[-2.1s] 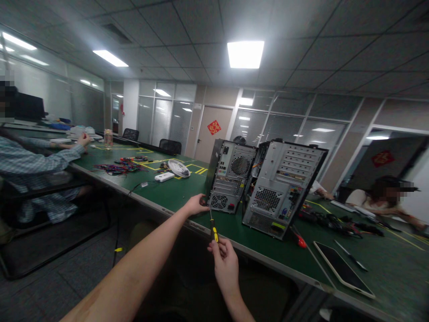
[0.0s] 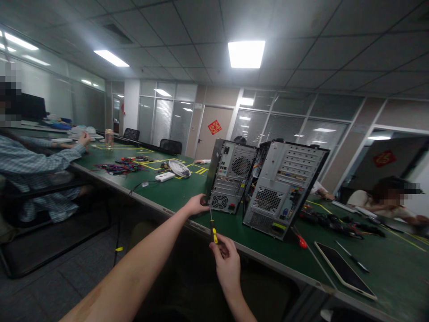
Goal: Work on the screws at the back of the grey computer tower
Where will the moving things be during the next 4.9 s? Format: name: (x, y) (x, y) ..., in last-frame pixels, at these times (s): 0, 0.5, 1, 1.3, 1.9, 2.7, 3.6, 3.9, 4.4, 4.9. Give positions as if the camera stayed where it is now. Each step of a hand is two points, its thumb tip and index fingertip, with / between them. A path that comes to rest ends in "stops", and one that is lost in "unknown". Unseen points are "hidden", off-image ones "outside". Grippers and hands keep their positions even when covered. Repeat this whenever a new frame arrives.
black and yellow screwdriver: (213, 233) (211, 232) (214, 232) (215, 231) (213, 232) (212, 233) (211, 233) (210, 232) (212, 227) (211, 216)
right hand: (213, 243)/(215, 235) (212, 244)/(211, 233) (215, 244)/(213, 234) (216, 243)/(216, 234) (214, 244)/(212, 233) (213, 246)/(210, 235) (210, 245)/(209, 234) (209, 244)/(208, 232) (209, 229)/(208, 222) (211, 227)/(210, 220)

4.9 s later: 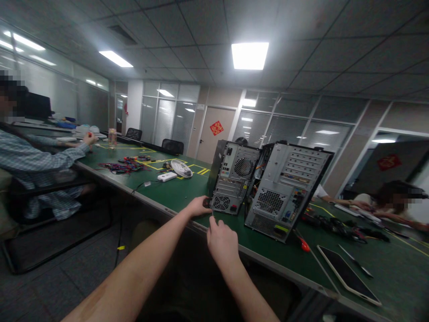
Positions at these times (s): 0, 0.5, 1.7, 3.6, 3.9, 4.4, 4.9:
black and yellow screwdriver: (213, 216) (213, 216) (216, 228) (211, 206) (202, 194) (200, 195) (210, 196)
left hand: (211, 212)/(210, 200) (211, 212)/(210, 199) (213, 211)/(210, 200) (209, 210)/(209, 209) unknown
right hand: (212, 228)/(212, 221) (212, 226)/(212, 225) (215, 228)/(213, 225) (208, 205)/(208, 207) (199, 194)/(200, 196) (198, 195)/(198, 196) (207, 194)/(208, 197)

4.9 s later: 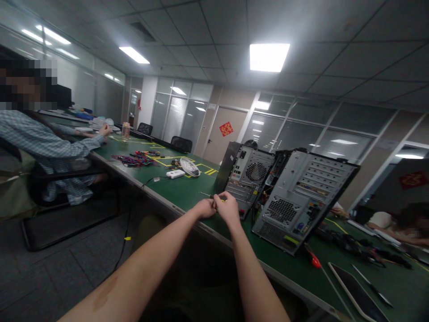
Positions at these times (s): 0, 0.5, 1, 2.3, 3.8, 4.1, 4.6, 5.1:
black and yellow screwdriver: (219, 198) (250, 233) (249, 234) (245, 236) stops
right hand: (216, 196)/(216, 199) (246, 228)/(245, 232) (250, 234)/(250, 237) (245, 236)/(245, 237) stops

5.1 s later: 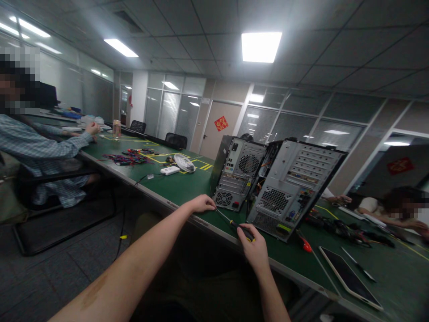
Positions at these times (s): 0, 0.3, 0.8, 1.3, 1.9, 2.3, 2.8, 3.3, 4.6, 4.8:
black and yellow screwdriver: (238, 227) (239, 227) (249, 227) (258, 229) (257, 230) (257, 230) stops
left hand: (215, 210)/(216, 210) (216, 214)/(216, 210) (225, 217)/(225, 210) (232, 218)/(236, 211) stops
right hand: (238, 228)/(238, 228) (238, 227)/(238, 228) (250, 228)/(250, 229) (259, 230)/(260, 232) (259, 231)/(259, 232) (258, 231)/(259, 232) (257, 230)/(257, 232) (253, 230)/(253, 230) stops

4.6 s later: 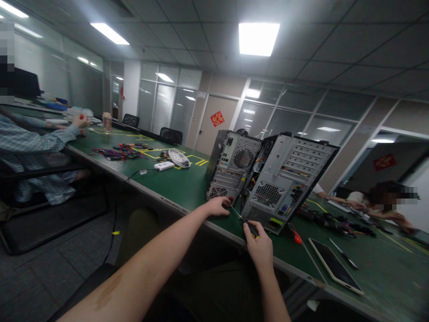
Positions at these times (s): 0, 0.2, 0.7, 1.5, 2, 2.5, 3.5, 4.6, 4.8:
left hand: (228, 215)/(231, 204) (228, 215)/(231, 204) (228, 215)/(230, 203) (227, 215)/(230, 205) (227, 215)/(230, 204) (226, 214)/(229, 204) (226, 213)/(230, 204) (224, 207)/(228, 207) (225, 207)/(228, 206)

